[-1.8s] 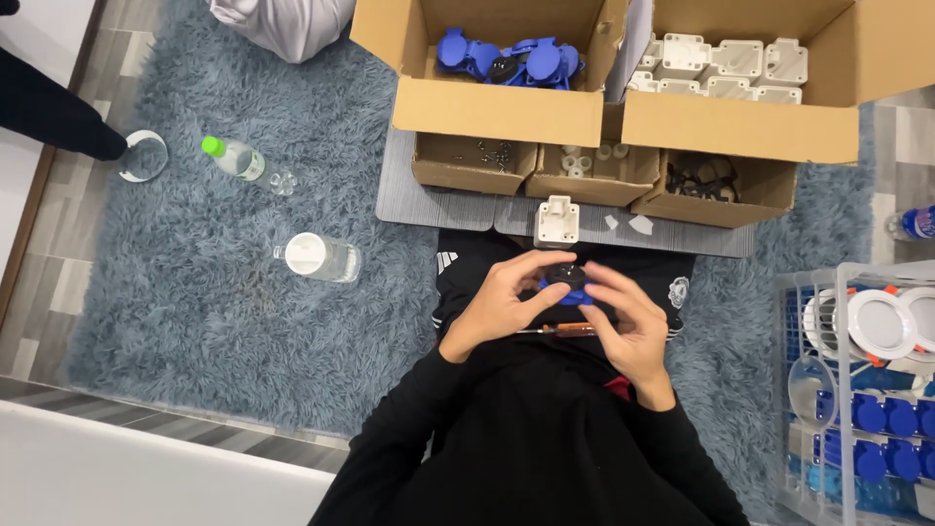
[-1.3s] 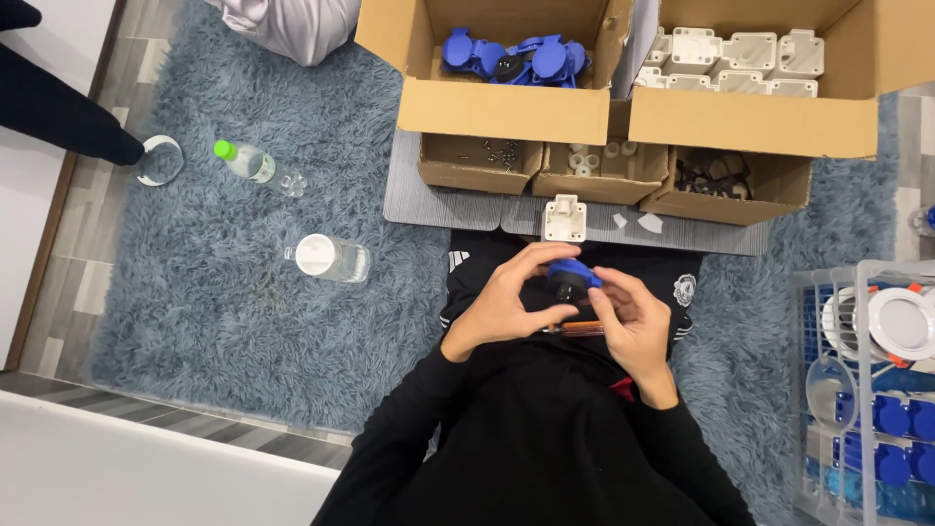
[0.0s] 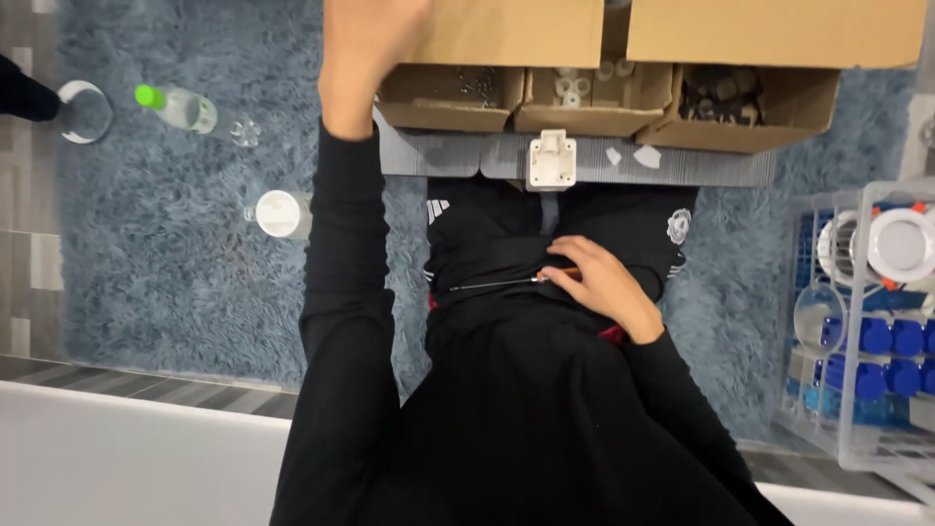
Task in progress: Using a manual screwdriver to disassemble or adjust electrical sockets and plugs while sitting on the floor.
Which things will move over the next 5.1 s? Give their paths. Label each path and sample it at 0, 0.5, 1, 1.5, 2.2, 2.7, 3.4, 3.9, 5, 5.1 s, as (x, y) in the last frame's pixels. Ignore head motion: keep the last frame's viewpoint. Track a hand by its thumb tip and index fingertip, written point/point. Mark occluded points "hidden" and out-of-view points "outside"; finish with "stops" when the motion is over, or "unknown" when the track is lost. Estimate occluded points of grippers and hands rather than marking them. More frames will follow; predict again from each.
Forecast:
small white paper scrap: (614, 155) (614, 155) (614, 155) (614, 155) (618, 185) hidden hidden hidden hidden hidden
left hand: (453, 9)/outside (557, 194)/(535, 138) (559, 207)/(531, 157) (565, 200)/(550, 147) (565, 199)/(549, 143) (562, 201)/(548, 142) (561, 205)/(546, 150) (558, 204)/(547, 153) (547, 204)/(544, 151) (547, 204)/(543, 151)
right hand: (549, 273)/(552, 252) (643, 185)/(651, 168) (647, 164)/(657, 150) (634, 174)/(645, 166) (618, 183)/(615, 186) (586, 163)/(583, 155) (555, 155)/(546, 153) stops

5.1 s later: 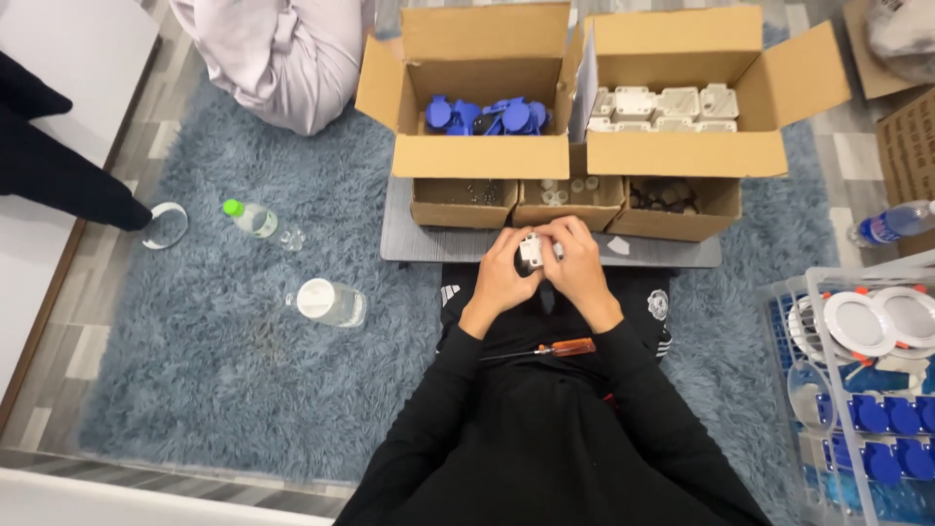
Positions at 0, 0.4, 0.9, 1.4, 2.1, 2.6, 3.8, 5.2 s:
white square socket housing: (535, 251) (534, 253) (537, 253) (542, 253) (546, 248) (547, 246) (547, 251) (551, 277)
left hand: (541, 273)/(535, 231) (538, 274)/(535, 233) (544, 275)/(536, 230) (549, 272)/(539, 231) (553, 270)/(547, 231) (550, 269)/(546, 231) (555, 273)/(549, 234) (548, 299)/(539, 248)
right hand: (545, 237)/(535, 232) (544, 235)/(538, 233) (544, 236)/(538, 233) (545, 238)/(539, 234) (571, 246)/(568, 243) (578, 249)/(575, 239) (572, 255)/(566, 252) (554, 302)/(559, 262)

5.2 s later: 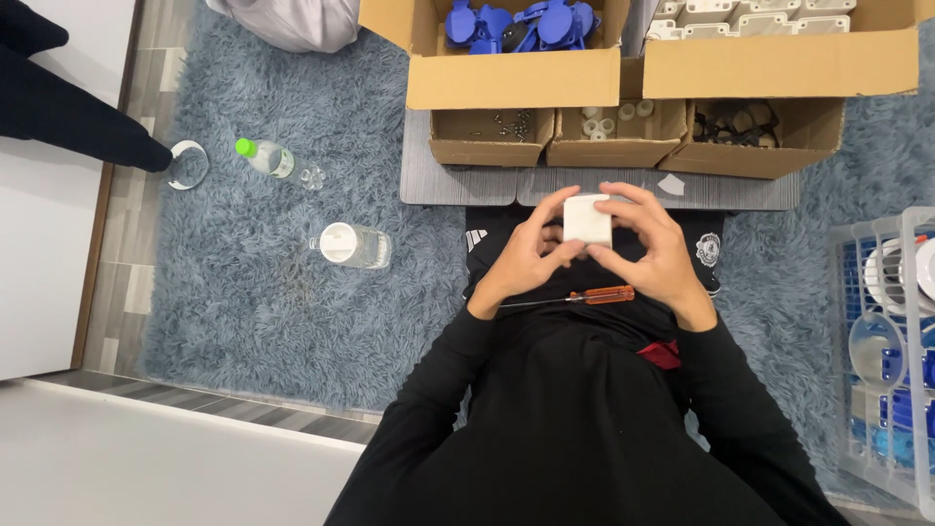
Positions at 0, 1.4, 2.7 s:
white square socket housing: (587, 221) (586, 233) (599, 191)
left hand: (582, 245)/(574, 186) (572, 242)/(581, 202) (594, 223)/(590, 172)
right hand: (589, 249)/(597, 203) (590, 264)/(590, 233) (629, 194)/(617, 161)

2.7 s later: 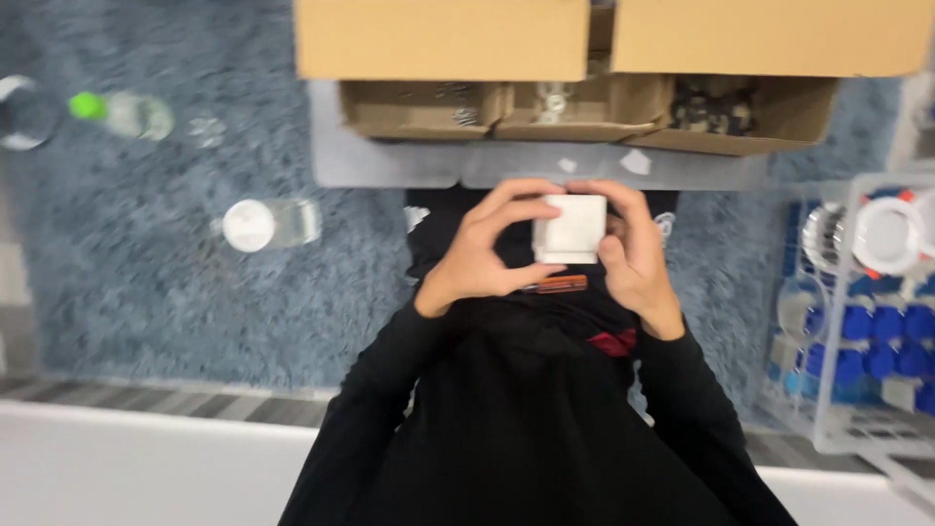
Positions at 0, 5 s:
left hand: (564, 270)/(561, 211) (573, 249)/(574, 222)
right hand: (607, 242)/(589, 180) (922, 419)/outside

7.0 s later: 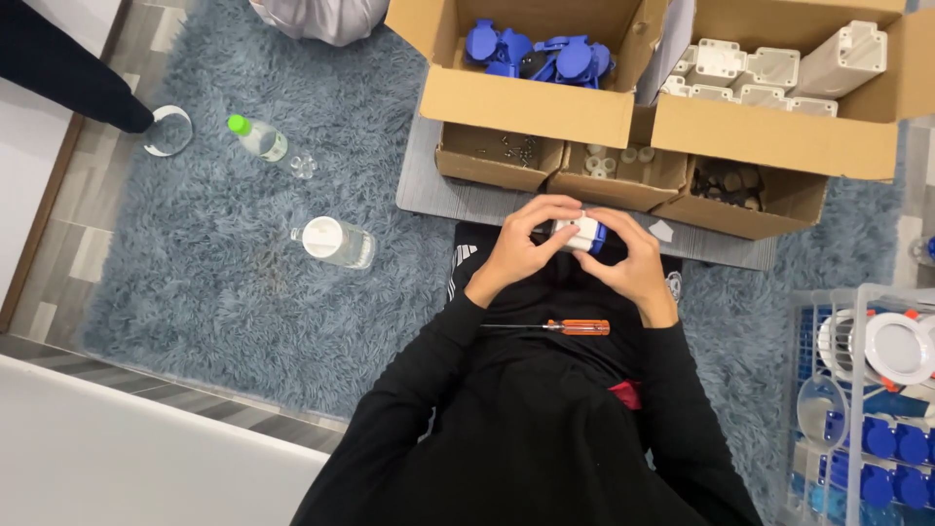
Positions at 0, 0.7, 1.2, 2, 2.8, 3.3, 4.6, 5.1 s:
left hand: (577, 229)/(582, 214) (593, 222)/(564, 222) (572, 224)/(582, 207) (576, 225)/(585, 208) (583, 219)/(590, 211) (615, 187)/(601, 190) (598, 240)/(602, 217) (592, 241)/(594, 217)
right hand: (575, 252)/(590, 214) (573, 248)/(588, 210) (576, 247)/(592, 209) (576, 248)/(592, 210) (577, 250)/(593, 213) (576, 249)/(593, 212) (579, 248)/(595, 209) (594, 262)/(607, 233)

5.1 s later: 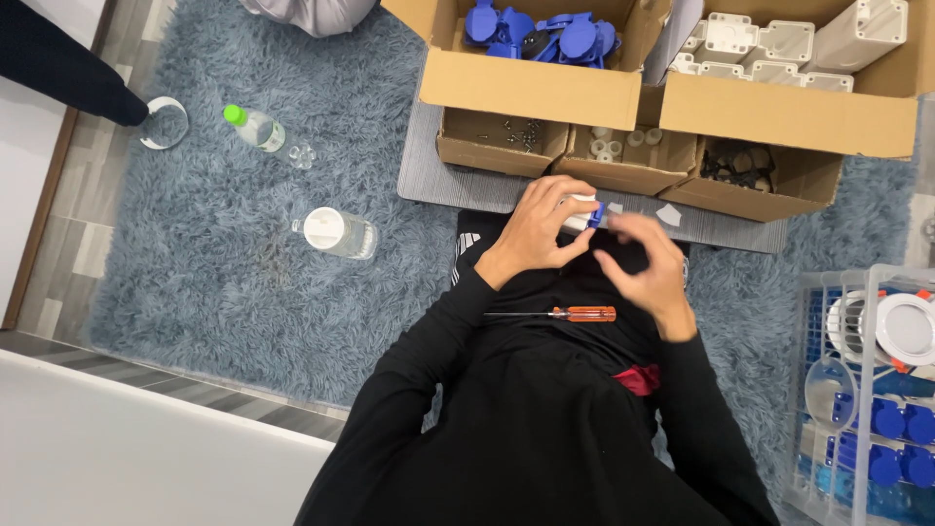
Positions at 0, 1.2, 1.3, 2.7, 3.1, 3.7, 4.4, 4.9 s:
orange-handled screwdriver: (568, 314) (681, 299) (717, 288) (708, 270) (703, 274) (702, 270) stops
right hand: (596, 250)/(609, 220) (727, 304)/(723, 294) (769, 299)/(769, 289) (726, 291)/(744, 273) (729, 273)/(727, 264) (724, 274)/(731, 260) (721, 285)/(742, 261) (724, 284)/(740, 265)

